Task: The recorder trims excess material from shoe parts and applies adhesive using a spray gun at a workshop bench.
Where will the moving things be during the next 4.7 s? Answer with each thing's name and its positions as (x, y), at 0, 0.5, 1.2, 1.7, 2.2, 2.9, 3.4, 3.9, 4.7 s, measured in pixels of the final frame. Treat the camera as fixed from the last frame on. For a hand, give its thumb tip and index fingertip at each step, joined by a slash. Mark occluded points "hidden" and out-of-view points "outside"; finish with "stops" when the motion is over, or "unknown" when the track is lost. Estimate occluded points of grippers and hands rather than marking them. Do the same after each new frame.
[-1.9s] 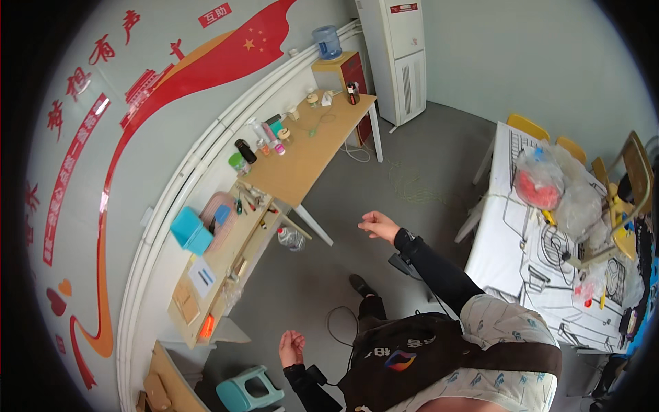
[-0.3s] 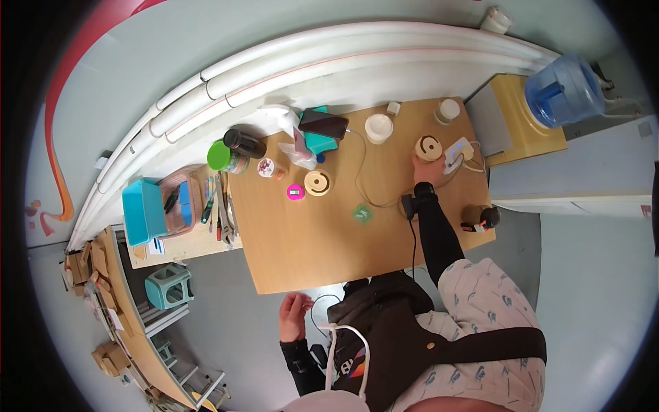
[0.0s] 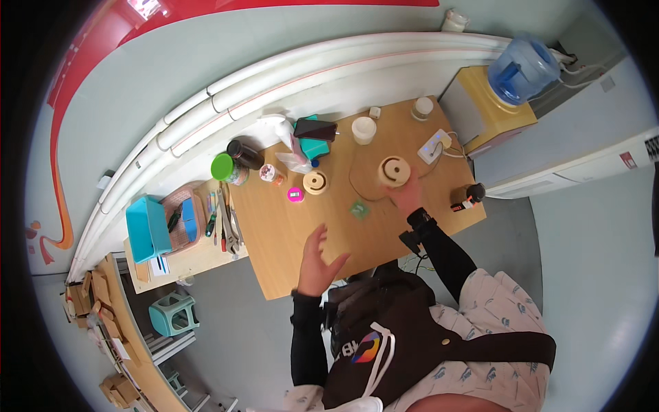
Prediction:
clear glass cup: (392, 178) (396, 239) outside outside outside hidden hidden outside outside
round beige cup lid: (393, 171) (363, 393) (240, 336) (244, 337) (247, 332) (252, 335) (255, 336) (255, 338) (256, 342)
left hand: (347, 253)/(326, 226) (364, 272)/(355, 231) (227, 334)/(228, 311) (231, 332)/(233, 311) (234, 327)/(236, 307) (238, 324)/(240, 306) (241, 322)/(244, 304) stops
right hand: (388, 180)/(407, 162) (353, 270)/(349, 227) (389, 382)/(364, 341) outside unknown

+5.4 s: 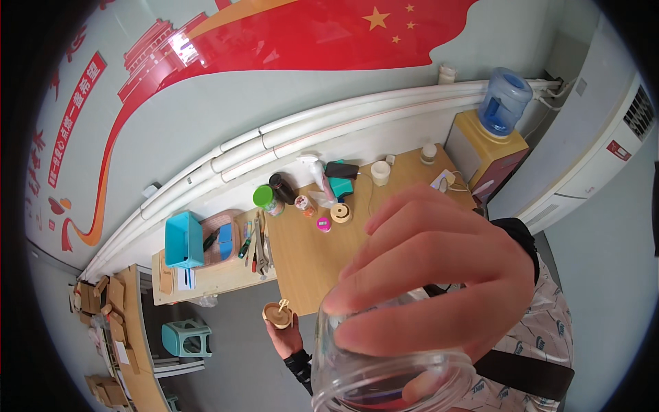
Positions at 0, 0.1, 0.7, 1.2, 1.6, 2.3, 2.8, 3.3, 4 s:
clear glass cup: (386, 360) (386, 364) (374, 357) (368, 354) (344, 323) (395, 226) (379, 246) (365, 262) (349, 306)
right hand: (379, 368)/(361, 327) (374, 369)/(360, 342) (362, 374)/(364, 389) (356, 370)/(356, 402) (370, 323)/(348, 279) (407, 271)/(382, 169) (383, 286)/(363, 191) (364, 282)/(346, 202) (349, 309)/(330, 246)

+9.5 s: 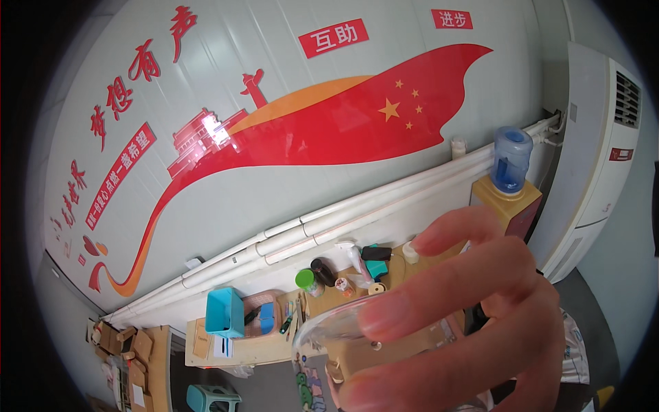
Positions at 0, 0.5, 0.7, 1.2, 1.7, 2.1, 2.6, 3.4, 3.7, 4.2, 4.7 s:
clear glass cup: hidden hidden hidden (399, 295) (414, 305) (424, 275) (424, 268) hidden hidden hidden hidden
round beige cup lid: hidden hidden hidden (311, 328) (414, 300) (422, 270) (424, 262) hidden hidden hidden hidden
left hand: (314, 375)/(320, 366) (316, 370)/(324, 360) (314, 371)/(322, 360) (336, 339)/(294, 311) (422, 311)/(402, 286) (364, 388)/(350, 386) outside outside unknown

